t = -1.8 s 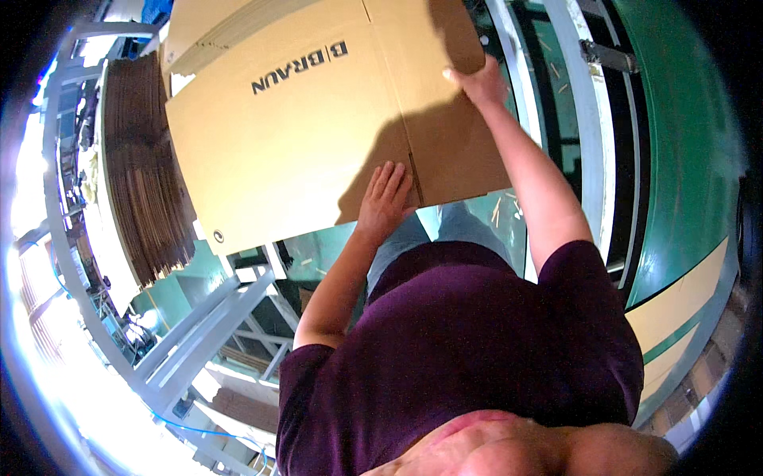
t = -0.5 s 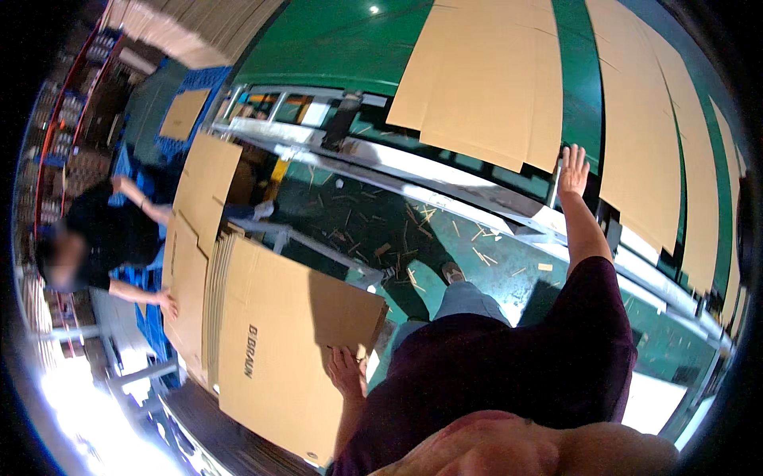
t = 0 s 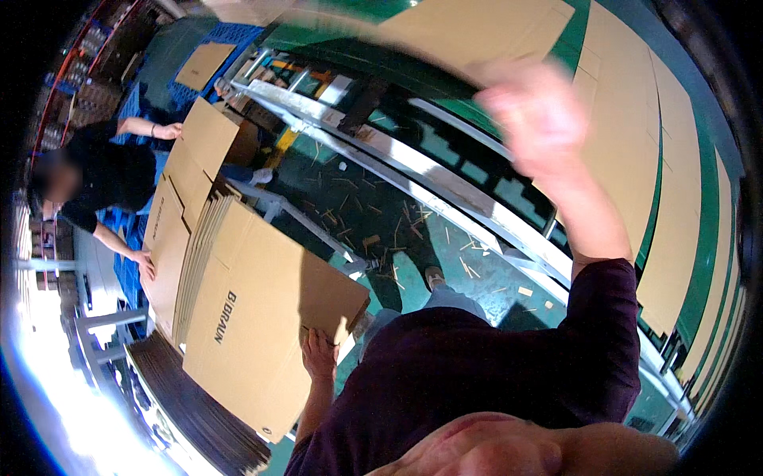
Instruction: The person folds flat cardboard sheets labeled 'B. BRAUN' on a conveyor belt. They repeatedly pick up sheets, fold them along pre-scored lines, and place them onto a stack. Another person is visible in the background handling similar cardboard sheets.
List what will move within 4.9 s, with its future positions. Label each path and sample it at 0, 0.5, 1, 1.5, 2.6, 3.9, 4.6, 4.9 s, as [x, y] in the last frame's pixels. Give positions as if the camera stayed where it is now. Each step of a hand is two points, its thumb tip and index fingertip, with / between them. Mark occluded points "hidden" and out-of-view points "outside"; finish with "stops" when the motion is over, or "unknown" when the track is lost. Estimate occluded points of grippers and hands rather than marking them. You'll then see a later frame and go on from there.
B. Braun cardboard sheet: [399, 50] [384, 77] [302, 151] [287, 298] [287, 297] [273, 316] [270, 312] [278, 303]
left hand: [337, 348]/[320, 330] [340, 346]/[324, 329] [345, 340]/[328, 325] [357, 325]/[346, 315] [355, 333]/[350, 328] [358, 335]/[343, 321] [361, 331]/[353, 318] [359, 335]/[340, 315]
right hand: [489, 81]/[496, 71] [420, 116]/[430, 116] [355, 205]/[352, 194] [342, 334]/[340, 317] [413, 209]/[413, 207] [310, 254]/[306, 239] [287, 200]/[301, 202] [296, 210]/[302, 204]

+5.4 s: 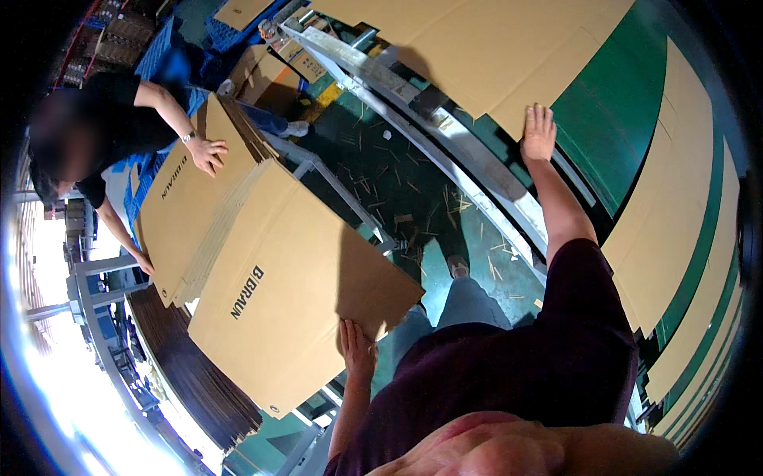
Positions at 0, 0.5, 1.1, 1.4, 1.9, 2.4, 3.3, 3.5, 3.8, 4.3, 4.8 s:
B. Braun cardboard sheet: [513, 50] [530, 130] [499, 104] [413, 164] [295, 326] [296, 321] [287, 331] [289, 318] [289, 314] [280, 302] [274, 291]
left hand: [372, 343]/[358, 324] [370, 335]/[355, 318] [376, 330]/[360, 312] [381, 330]/[364, 312] [389, 321]/[383, 309] [392, 371]/[390, 359] [383, 342]/[373, 334] [382, 342]/[366, 331] [383, 345]/[371, 331] [394, 342]/[392, 329] [400, 345]/[405, 331]
right hand: [531, 128]/[531, 109] [622, 197]/[630, 174] [542, 155]/[540, 151] [452, 219]/[457, 200] [380, 331]/[378, 318] [353, 350]/[351, 362] [369, 286]/[362, 264] [362, 311]/[350, 299] [349, 262]/[340, 239] [326, 171]/[335, 168] [341, 170]/[364, 166]

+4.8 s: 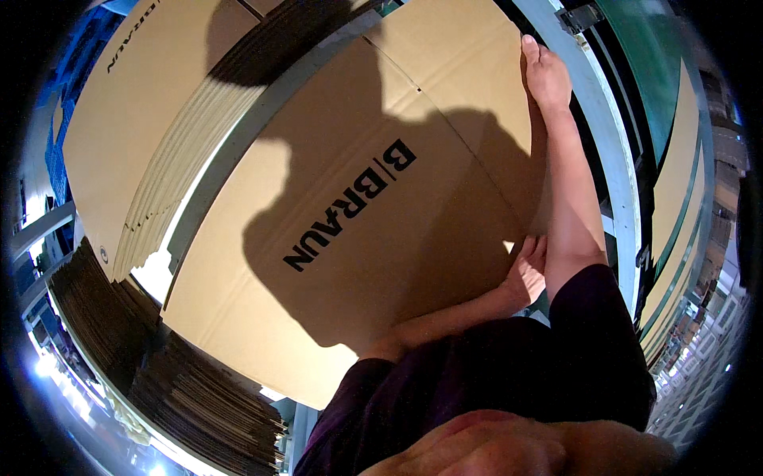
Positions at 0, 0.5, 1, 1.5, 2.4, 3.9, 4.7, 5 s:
B. Braun cardboard sheet: [370, 208] [357, 223] [356, 217] stops
B. Braun cardboard sheet: [674, 173] [674, 173] [674, 173] [674, 173] [677, 170] [604, 44] outside [611, 33]
left hand: [548, 268]/[550, 251] [542, 263]/[544, 240] [486, 272]/[480, 248] [474, 259]/[477, 238] [488, 260]/[480, 240] [503, 248]/[497, 232] [506, 260]/[502, 239] [512, 251]/[505, 229]
right hand: [525, 38]/[526, 47] [507, 42]/[510, 59] [586, 136]/[599, 117] [628, 249]/[629, 254] [635, 226]/[630, 225] [621, 91]/[603, 87] [647, 43]/[644, 38] [679, 137]/[676, 122]

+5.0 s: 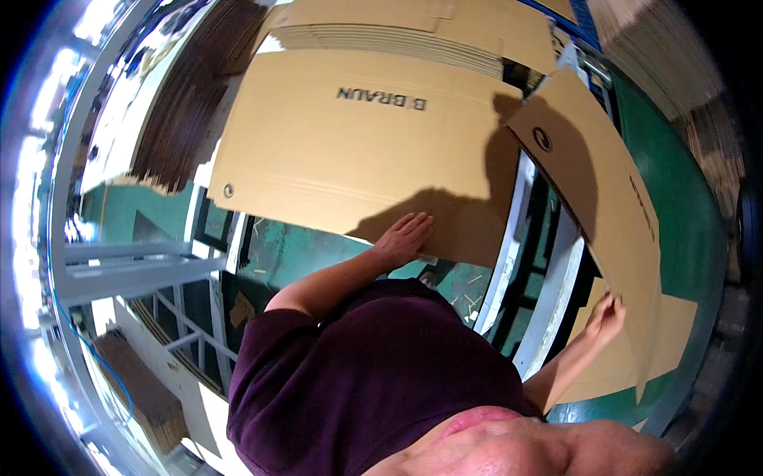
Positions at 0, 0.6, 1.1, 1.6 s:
B. Braun cardboard sheet: [602, 190] [397, 165] [400, 166] [413, 168]
left hand: [419, 254]/[430, 227] [420, 265]/[426, 252] [335, 279]/[339, 276] [416, 263]/[427, 245]
right hand: [616, 298]/[621, 288] [386, 257]/[386, 248] [336, 236]/[328, 245] [561, 231]/[578, 222]

